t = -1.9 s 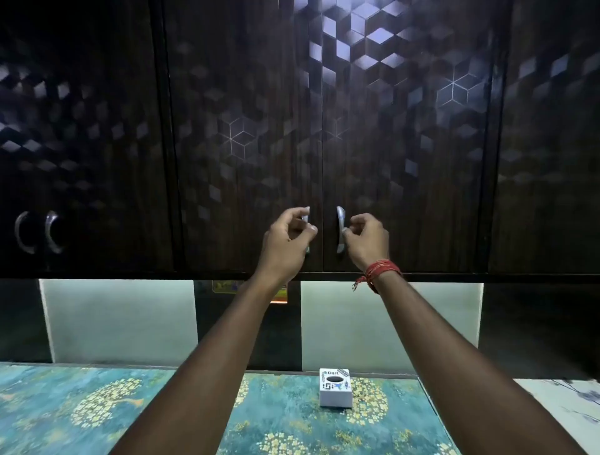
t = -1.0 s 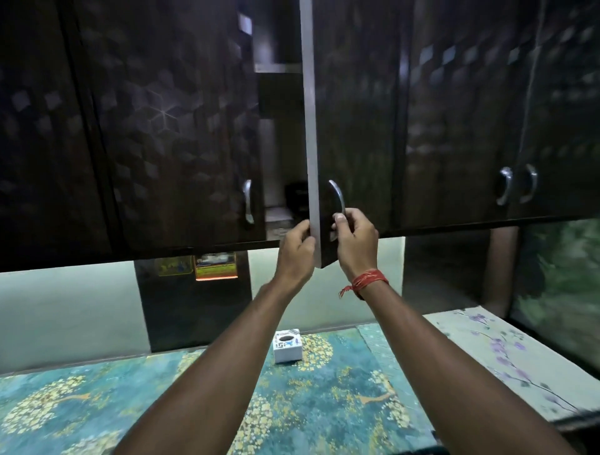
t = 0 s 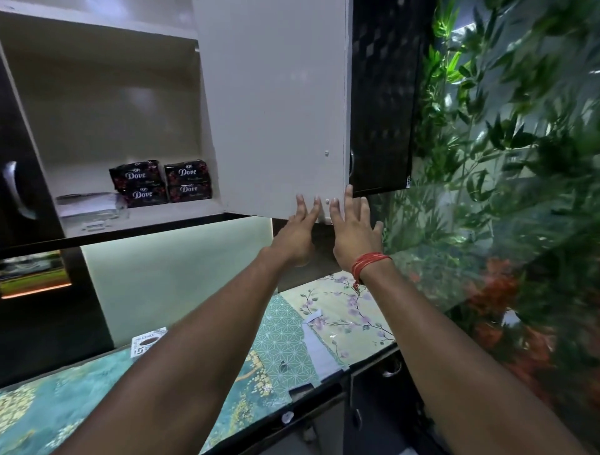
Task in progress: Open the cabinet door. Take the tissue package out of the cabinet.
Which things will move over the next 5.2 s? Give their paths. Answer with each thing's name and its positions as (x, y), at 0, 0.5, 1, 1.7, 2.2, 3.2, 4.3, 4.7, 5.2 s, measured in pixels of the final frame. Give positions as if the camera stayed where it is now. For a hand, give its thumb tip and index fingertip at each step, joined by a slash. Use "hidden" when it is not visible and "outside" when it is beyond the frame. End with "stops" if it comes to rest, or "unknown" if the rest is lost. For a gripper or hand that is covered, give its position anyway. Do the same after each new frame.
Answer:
dark cabinet door with white inside: (277, 108) (274, 99) (261, 124) (261, 124) hidden hidden (200, 98) (244, 93) (269, 85)
dark cabinet door with white inside: (17, 155) (17, 155) (17, 155) outside outside outside outside stops
left hand: (301, 246)/(318, 196) (299, 239)/(312, 196) (204, 217)/(208, 200) (6, 181)/(21, 196) outside unknown
right hand: (350, 236)/(335, 198) (340, 237)/(332, 200) (214, 188)/(203, 169) (46, 199)/(25, 197) outside outside (140, 196)/(154, 158) (246, 208)/(238, 171) (328, 225)/(320, 183)

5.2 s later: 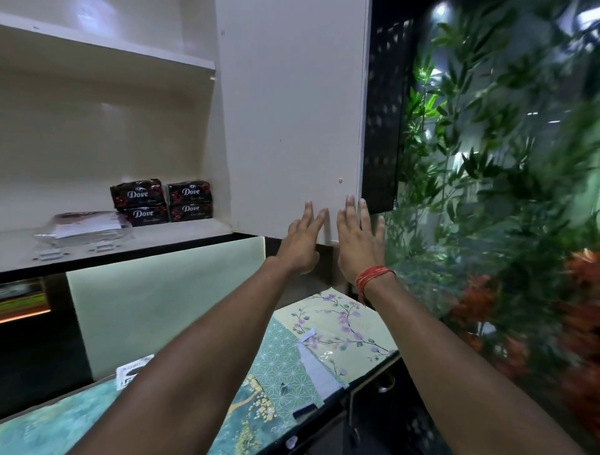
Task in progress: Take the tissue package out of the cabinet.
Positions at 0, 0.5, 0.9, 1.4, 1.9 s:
dark cabinet door with white inside: (292, 117) (289, 118) (215, 171) stops
clear and black Dove tissue wrapper: (86, 226) (86, 226) (86, 226) (86, 226) (80, 214)
stack of white tissues: (86, 226) (86, 226) (86, 226) (86, 226) (80, 215)
left hand: (307, 252)/(324, 209) (288, 242)/(306, 206) (189, 231)/(201, 202) (24, 226)/(13, 229) (47, 218)/(49, 219)
right hand: (351, 245)/(343, 206) (321, 236)/(326, 212) (225, 218)/(227, 205) (111, 214)/(118, 222) (109, 210)/(109, 211)

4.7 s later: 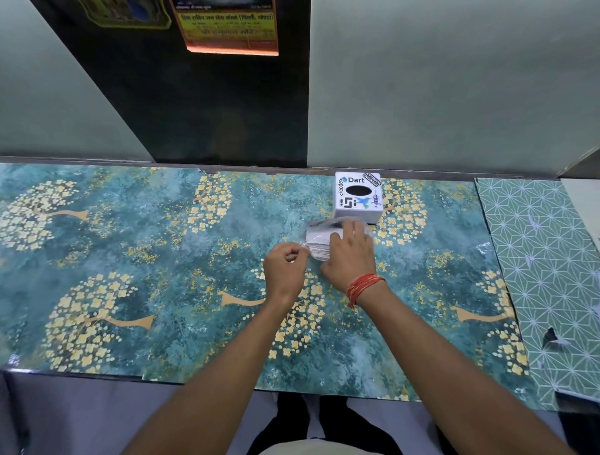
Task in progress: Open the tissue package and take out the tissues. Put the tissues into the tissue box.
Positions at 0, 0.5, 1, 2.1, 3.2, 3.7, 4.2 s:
clear and black Dove tissue wrapper: (326, 238) (318, 242) (299, 250) (271, 217) (283, 208) stops
stack of white tissues: (322, 242) (316, 247) (304, 255) (320, 267) (343, 279) (339, 285) (340, 288)
left hand: (305, 248)/(309, 254) (305, 258)/(304, 268) (276, 228)/(314, 237) (268, 218)/(250, 233) (341, 252)/(336, 256) (312, 234)/(300, 254) (328, 201)/(323, 215)
right hand: (326, 260)/(337, 248) (314, 264)/(323, 236) (325, 266)/(314, 248) (327, 284)/(331, 264) (351, 256)/(357, 256) (357, 263)/(373, 258) (357, 220)/(354, 195)

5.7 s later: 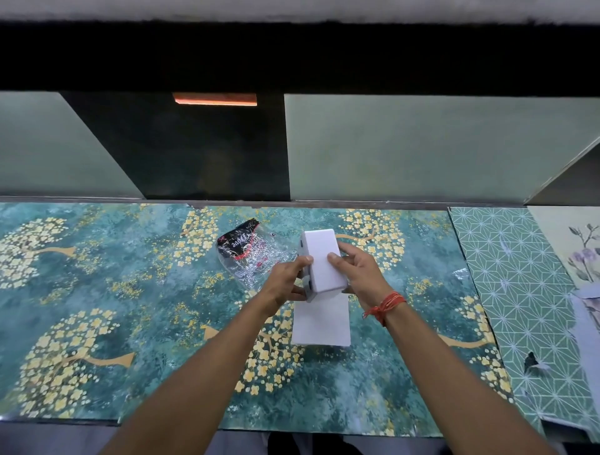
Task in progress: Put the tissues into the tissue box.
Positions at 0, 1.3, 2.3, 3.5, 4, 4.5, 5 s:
stack of white tissues: (322, 321) (322, 321) (286, 273) (335, 310) (336, 307) (332, 302) (329, 306)
white tissue box with stickers: (322, 263) (340, 247) (353, 285) (334, 342) (337, 338) (334, 326) (332, 315)
left hand: (314, 257)/(313, 269) (315, 282)/(282, 277) (292, 267)/(286, 274) (305, 279)/(323, 295) (319, 299)/(312, 295) (316, 295)/(307, 287) (317, 305)/(307, 286)
right hand: (328, 256)/(325, 243) (371, 246)/(356, 248) (380, 282)/(366, 284) (341, 286)/(342, 292) (353, 296)/(360, 293) (349, 295)/(359, 288) (345, 306)/(348, 274)

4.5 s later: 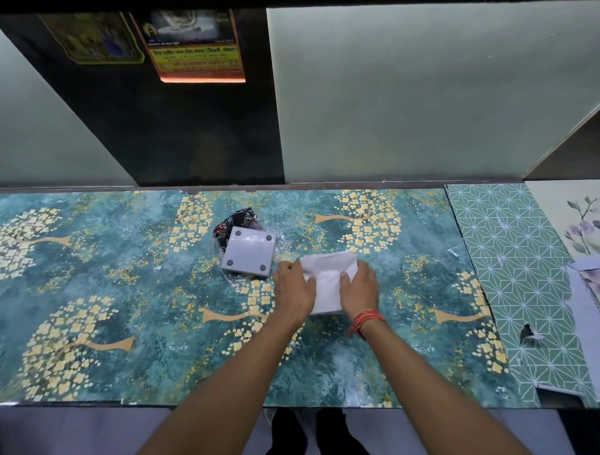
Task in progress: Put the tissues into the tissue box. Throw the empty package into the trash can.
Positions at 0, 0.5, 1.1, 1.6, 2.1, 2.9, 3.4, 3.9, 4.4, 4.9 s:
white tissue box with stickers: (328, 300) (325, 288) (316, 280) (316, 280) (316, 280) (316, 280) (316, 280) (323, 286) (325, 287) (307, 277)
white square box base with four feet: (248, 251) (248, 251) (248, 251) (248, 251) (247, 250) (325, 278) (330, 282) (328, 285) (328, 285) (315, 292)
left hand: (312, 275)/(303, 267) (313, 284)/(302, 266) (313, 300)/(309, 274) (312, 290)/(307, 264) (237, 260)/(236, 260) (303, 287)/(310, 292) (307, 290)/(314, 295) (304, 290)/(311, 295) (302, 297)/(307, 296) (292, 262)/(302, 279)
right hand: (345, 273)/(355, 266) (341, 284)/(343, 252) (330, 290)/(328, 275) (329, 290)/(327, 270) (272, 262)/(277, 258) (352, 287)/(352, 290) (354, 284)/(355, 287) (351, 288)/(352, 289) (347, 289)/(352, 285) (343, 295)/(336, 270)

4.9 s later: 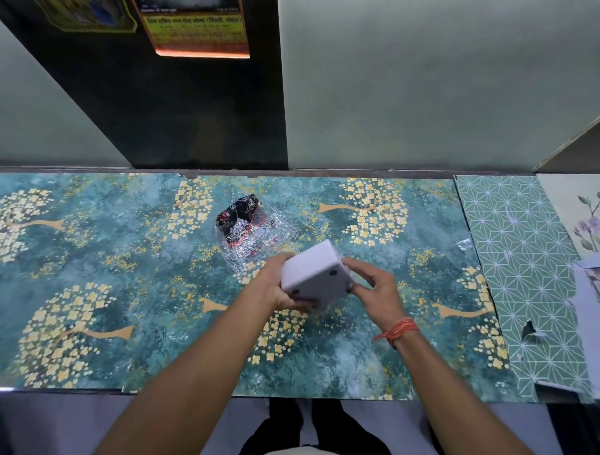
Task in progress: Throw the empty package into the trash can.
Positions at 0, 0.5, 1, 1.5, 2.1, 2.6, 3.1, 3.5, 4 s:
clear and black Dove tissue wrapper: (249, 232) (249, 232) (249, 232) (249, 232) (278, 246) (337, 376) outside outside outside
stack of white tissues: hidden (321, 235) (326, 189) (328, 191) (331, 195) hidden hidden hidden hidden
white tissue box with stickers: (313, 272) (321, 242) (327, 193) (328, 192) (328, 192) (328, 192) (328, 192) (328, 192) hidden
left hand: (297, 254)/(306, 272) (303, 238)/(296, 238) (310, 198)/(314, 193) (241, 245)/(214, 256) (249, 272)/(250, 261) (268, 337)/(296, 352) outside outside outside
right hand: (349, 290)/(342, 263) (333, 244)/(344, 236) (339, 193)/(338, 188) (304, 202)/(311, 189) (311, 233)/(307, 219) (380, 336)/(382, 352) outside outside outside

